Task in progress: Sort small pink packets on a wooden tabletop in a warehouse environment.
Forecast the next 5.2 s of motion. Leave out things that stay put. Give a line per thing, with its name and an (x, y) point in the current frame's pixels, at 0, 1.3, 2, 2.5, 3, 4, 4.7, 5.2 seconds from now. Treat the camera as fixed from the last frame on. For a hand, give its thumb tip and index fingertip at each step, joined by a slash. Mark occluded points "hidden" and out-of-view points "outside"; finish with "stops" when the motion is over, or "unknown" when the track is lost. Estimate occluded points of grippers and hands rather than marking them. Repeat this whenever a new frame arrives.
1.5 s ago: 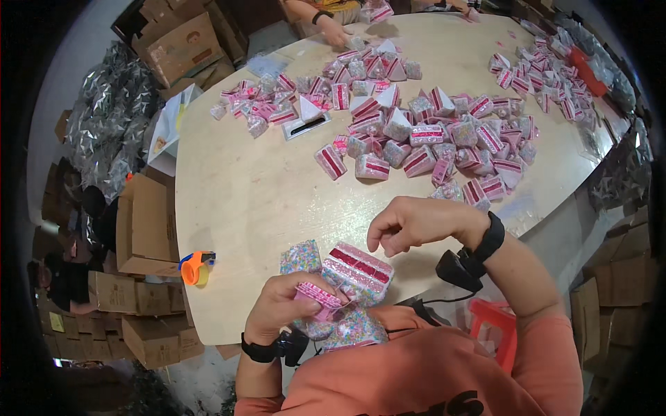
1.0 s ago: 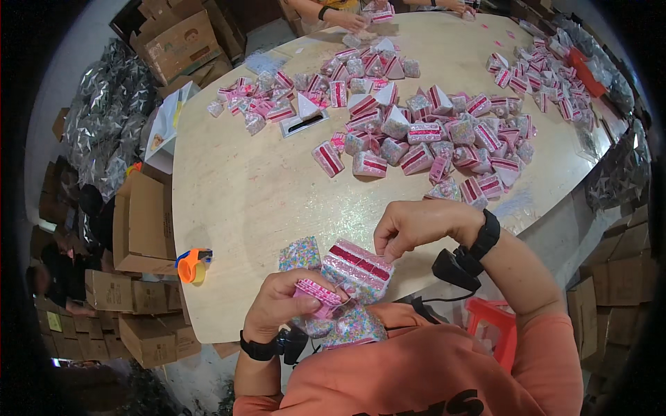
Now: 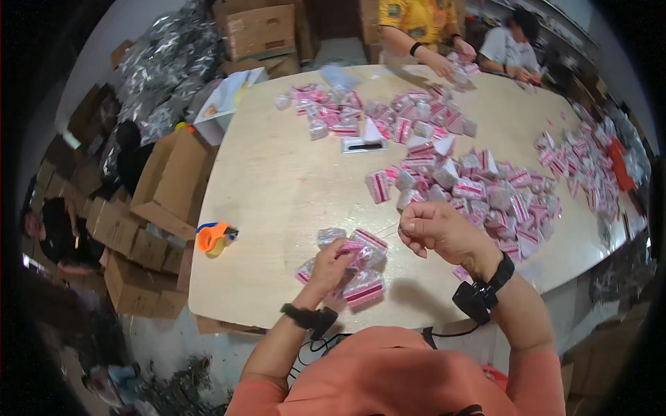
bunch of glittery pink cake-slice ornaments: (349, 267) (355, 267) (354, 258) (348, 266) (349, 267) (338, 273) (259, 191) (258, 187)
left hand: (353, 255)/(354, 245) (353, 252)/(355, 253) (341, 250)/(342, 252) (334, 251)/(335, 253) (341, 252)/(342, 255) (333, 231)/(331, 237) (273, 185)/(273, 188) (456, 301)/(468, 278)
right hand: (405, 225)/(408, 234) (353, 242)/(355, 237) (350, 255)/(351, 256) (352, 255)/(353, 252) (350, 261)/(350, 260) (372, 187)/(368, 190) (484, 278)/(483, 275) (523, 240)/(536, 233)

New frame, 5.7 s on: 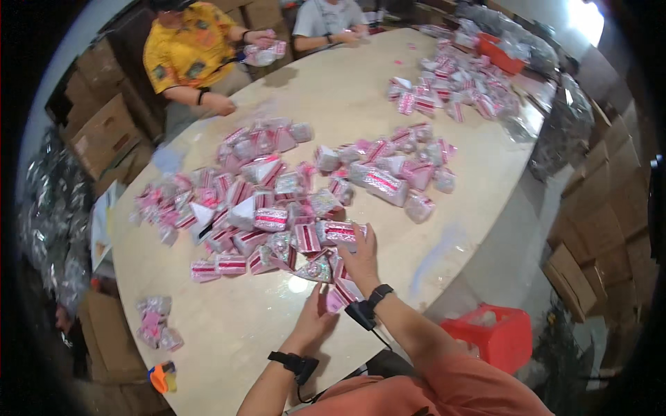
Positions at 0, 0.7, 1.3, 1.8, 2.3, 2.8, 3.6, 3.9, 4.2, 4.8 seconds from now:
bunch of glittery pink cake-slice ornaments: hidden (322, 304) (314, 306) (315, 313) (323, 331) (313, 336) (287, 360) (311, 354) (304, 342) (302, 347)
pink striped cake-slice ornament: hidden hidden hidden hidden hidden hidden (319, 281) (287, 309) (307, 333) (324, 352)
left hand: (335, 315)/(323, 285) (329, 334)/(311, 307) (329, 317)/(308, 307) (326, 328)/(306, 320) (284, 339)/(308, 313) (257, 348)/(260, 328) (271, 350)/(292, 349) (282, 335)/(306, 329) (277, 333)/(294, 317) (275, 334)/(295, 319)
right hand: (340, 248)/(355, 225) (338, 310)/(336, 293) (331, 311)/(325, 297) (317, 318)/(314, 299) (332, 323)/(310, 317) (327, 332)/(307, 323) (325, 287)/(316, 272) (296, 306)/(290, 306) (313, 331)/(305, 328) (328, 353)/(316, 341)

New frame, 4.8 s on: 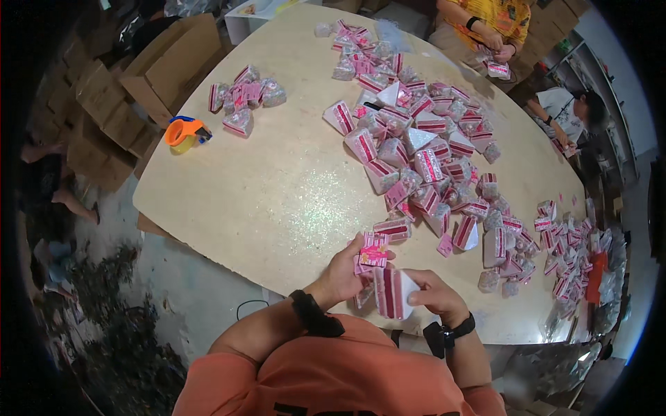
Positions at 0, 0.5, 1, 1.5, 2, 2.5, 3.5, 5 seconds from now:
bunch of glittery pink cake-slice ornaments: (371, 268) (378, 271) (373, 269) (351, 282) (335, 283) (355, 273) (353, 260) (372, 257)
pink striped cake-slice ornament: (392, 230) (392, 230) (392, 230) (392, 230) (393, 234) (391, 288) (368, 242) (371, 232)
pink striped cake-slice ornament: (465, 233) (465, 233) (465, 233) (465, 233) (465, 233) (465, 233) (465, 233) (425, 288)
left hand: (357, 234)/(385, 243) (370, 240)/(392, 252) (363, 237)/(395, 255) (361, 266)/(365, 281) (336, 250)/(350, 264) (346, 229)/(383, 248) (377, 271)/(381, 264) (392, 268)/(382, 250)
right hand: (410, 299)/(388, 277) (404, 255)/(404, 248) (389, 260)/(393, 255) (407, 252)/(410, 243) (394, 246)/(404, 219) (396, 311)/(386, 267) (421, 276)/(424, 260) (450, 295)/(446, 286)

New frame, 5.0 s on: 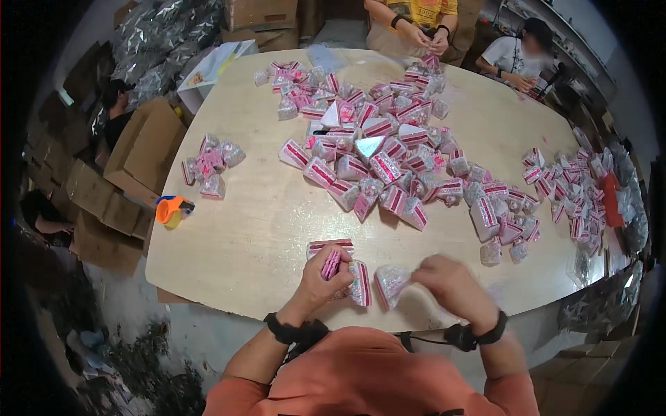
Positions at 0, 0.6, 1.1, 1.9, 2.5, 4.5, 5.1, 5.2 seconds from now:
bunch of glittery pink cake-slice ornaments: (337, 270) (336, 310) (306, 305) (299, 264) (314, 291) (315, 303) (311, 309) (306, 309)
pink striped cake-slice ornament: (391, 285) (348, 323) (321, 316) hidden hidden hidden hidden hidden
pink striped cake-slice ornament: (369, 190) (369, 190) (370, 191) (336, 323) (325, 332) (340, 334) (333, 322) (329, 321)
pink striped cake-slice ornament: hidden hidden hidden (392, 232) (392, 232) (392, 232) (402, 222) (395, 231)
left hand: (356, 276)/(348, 262) (344, 293)/(355, 291) (310, 293)/(316, 288) (316, 274)/(317, 251) (334, 285)/(332, 256) (344, 298)/(347, 284) (311, 301)/(315, 294) (307, 301)/(310, 294)
right hand: (428, 285)/(418, 277) (337, 288)/(336, 271) (363, 222)/(363, 212) (341, 293)/(333, 282) (327, 271)/(320, 253) (328, 312)/(311, 273) (396, 230)/(401, 218) (391, 239)/(396, 228)

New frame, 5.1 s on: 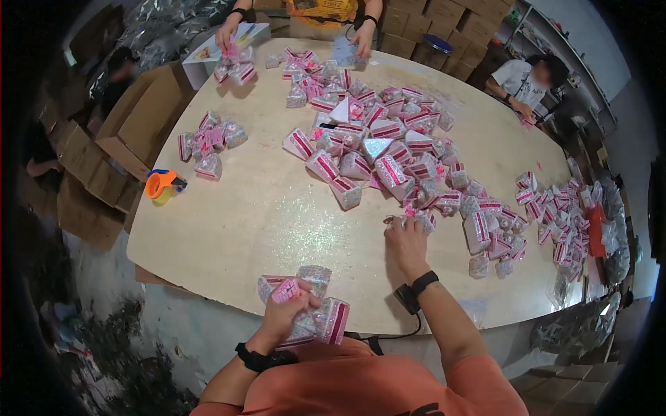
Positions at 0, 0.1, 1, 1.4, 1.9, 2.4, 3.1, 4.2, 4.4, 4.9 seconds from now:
bunch of glittery pink cake-slice ornaments: (305, 305) (301, 304) (296, 300) (292, 299) (290, 295) (278, 286) (239, 260) (237, 275) (243, 269) (264, 260)
pink striped cake-slice ornament: (332, 320) (328, 319) (323, 308) (319, 305) (315, 297) (303, 288) (261, 256) (262, 269) (268, 266) (288, 257)
pink striped cake-slice ornament: (400, 226) (393, 234) (390, 249) (388, 249) (385, 249) (384, 247) hidden (374, 246) stops
left hand: (306, 297)/(310, 290) (303, 297)/(305, 289) (293, 284)/(295, 280) (288, 283)/(289, 276) (286, 282)/(286, 272) (273, 269)/(272, 264) (222, 245)/(220, 236) (221, 257)/(215, 246) (224, 250)/(220, 240) (248, 238)/(247, 228)
right hand: (392, 233)/(399, 222) (387, 241)/(394, 231) (396, 257)/(401, 237) (394, 258)/(400, 237) (393, 258)/(399, 237) (391, 256)/(397, 233) (383, 248)/(394, 221) (382, 254)/(390, 234) stops

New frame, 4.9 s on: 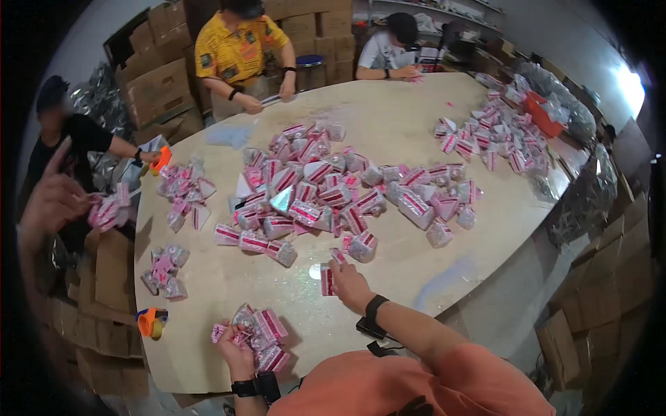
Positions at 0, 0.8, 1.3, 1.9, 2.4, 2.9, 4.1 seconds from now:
bunch of glittery pink cake-slice ornaments: (255, 337) (272, 301) (284, 296) (275, 277) (276, 291) (273, 296) (273, 296)
bundle of translucent plastic ties: (445, 281) (445, 281) (441, 279) (446, 252) (429, 193) (343, 38) (219, 116)
pink striped cake-slice ornament: (270, 326) (287, 290) (291, 280) hidden hidden hidden hidden
left hand: (231, 328)/(227, 320) (250, 286)/(246, 278) (263, 284)/(263, 281) (266, 267)/(249, 261) (257, 313)/(243, 305) (263, 326)/(244, 321) (275, 329)/(248, 326)
right hand: (336, 284)/(335, 264) (447, 284)/(438, 266) (444, 278)/(444, 276) (447, 254)/(447, 257) (453, 184)/(448, 185) (350, 12)/(348, 20) (225, 106)/(227, 107)

